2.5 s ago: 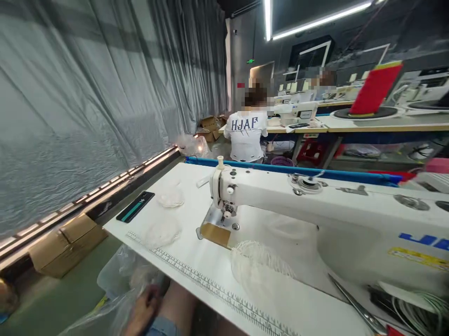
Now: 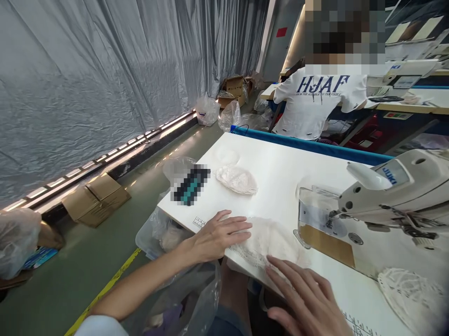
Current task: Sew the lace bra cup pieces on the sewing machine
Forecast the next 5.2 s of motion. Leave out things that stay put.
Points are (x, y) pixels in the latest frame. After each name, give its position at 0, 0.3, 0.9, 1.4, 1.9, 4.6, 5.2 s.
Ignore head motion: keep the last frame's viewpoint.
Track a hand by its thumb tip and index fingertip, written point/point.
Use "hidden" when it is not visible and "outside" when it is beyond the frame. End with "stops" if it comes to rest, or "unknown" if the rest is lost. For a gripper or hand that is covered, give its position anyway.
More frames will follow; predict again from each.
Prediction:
white lace bra cup piece: (265, 243) (262, 239) outside outside (317, 333) hidden (273, 207)
left hand: (230, 235)/(249, 236) (223, 250)/(241, 246) outside outside (329, 322)/(315, 314) (293, 175)/(288, 172) (234, 158)/(231, 154)
right hand: (267, 305)/(264, 268) (240, 275)/(239, 258) outside outside outside unknown

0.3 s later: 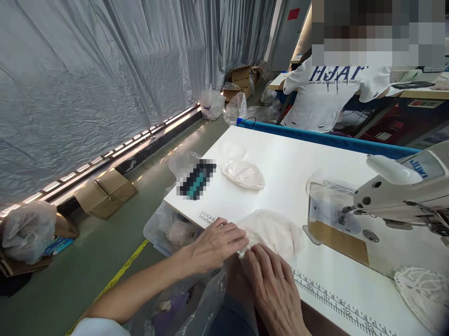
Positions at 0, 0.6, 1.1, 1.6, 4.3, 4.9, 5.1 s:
white lace bra cup piece: (270, 234) outside outside (328, 329) hidden (281, 201) (281, 201)
left hand: (230, 244)/(248, 241) outside/(285, 331) outside (342, 319)/(326, 310) (303, 169)/(299, 166) (241, 152)/(238, 148) (239, 152)/(237, 148)
right hand: (248, 269)/(246, 252) outside outside outside unknown

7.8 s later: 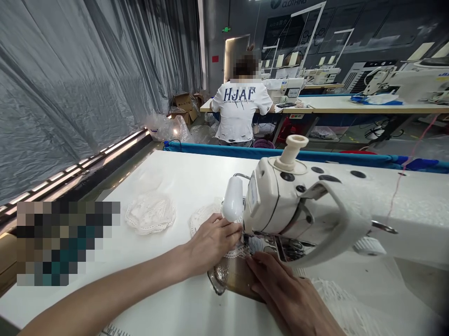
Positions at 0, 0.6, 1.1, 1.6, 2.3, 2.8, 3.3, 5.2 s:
white lace bra cup piece: (216, 227) (217, 225) (217, 225) (219, 221) (211, 214) (217, 250) (224, 298) (232, 332)
left hand: (240, 241)/(233, 246) (239, 253)/(243, 253) (239, 261)/(242, 262) (240, 257)/(244, 255) (225, 243)/(238, 233) unknown
right hand: (258, 277)/(245, 257) (256, 281)/(245, 258) (256, 290)/(246, 264) (258, 284)/(247, 261) (247, 306)/(249, 288) (402, 309)/(364, 286) (384, 321)/(359, 285) outside

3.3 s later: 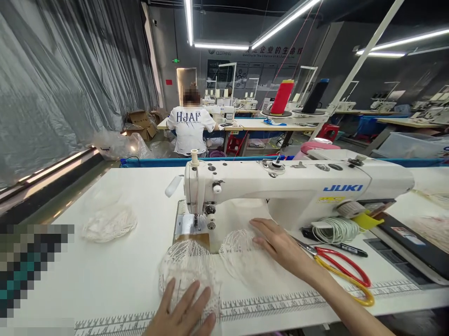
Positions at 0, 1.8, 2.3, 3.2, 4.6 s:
white lace bra cup piece: (188, 274) (157, 303) outside (199, 271) (203, 264)
left hand: (204, 333)/(217, 314) (169, 322)/(171, 290) (164, 317)/(157, 319) (181, 254)/(190, 251) (184, 259)/(187, 268)
right hand: (257, 233)/(250, 222) (147, 295)/(175, 293) (164, 301)/(181, 302) (207, 238)/(208, 245) (209, 275)/(203, 276)

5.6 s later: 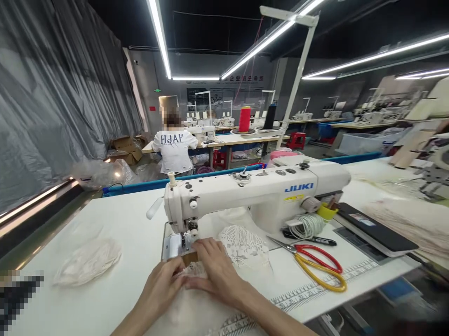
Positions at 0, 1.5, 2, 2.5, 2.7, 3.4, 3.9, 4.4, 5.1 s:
white lace bra cup piece: (196, 291) (190, 296) (183, 284) (184, 276) (185, 272) (179, 255) (181, 245) stops
left hand: (182, 274)/(177, 280) (187, 272)/(177, 280) (175, 259)/(177, 267) (165, 256)/(175, 256) (171, 263)/(179, 265) (174, 245)/(174, 240) (180, 263)/(178, 258) (172, 249)/(178, 253) (175, 252)/(178, 255)
right hand: (182, 285)/(188, 250) (191, 266)/(192, 264) (191, 253)/(194, 261) (192, 247)/(199, 256) (192, 245)/(194, 250) (184, 250)/(185, 241) (180, 266)/(182, 256) (192, 249)/(184, 255) (191, 250)/(184, 258)

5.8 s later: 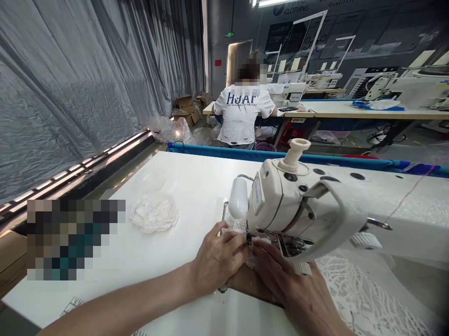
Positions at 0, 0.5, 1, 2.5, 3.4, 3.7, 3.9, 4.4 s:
white lace bra cup piece: (249, 239) (249, 242) (249, 242) (251, 248) (251, 249) (248, 246) (249, 246) (248, 242)
left hand: (242, 245)/(248, 250) (245, 251)/(250, 253) (243, 249)/(247, 255) (239, 261)/(246, 263) (241, 265)/(246, 265) (241, 264)/(243, 265) (240, 264)/(243, 265) (243, 263)/(243, 254)
right hand: (265, 260)/(256, 252) (271, 266)/(253, 261) (273, 265)/(253, 262) (262, 298)/(259, 285) (256, 302)/(251, 269) (256, 298)/(248, 270) (255, 296)/(249, 269) (260, 280)/(255, 258)

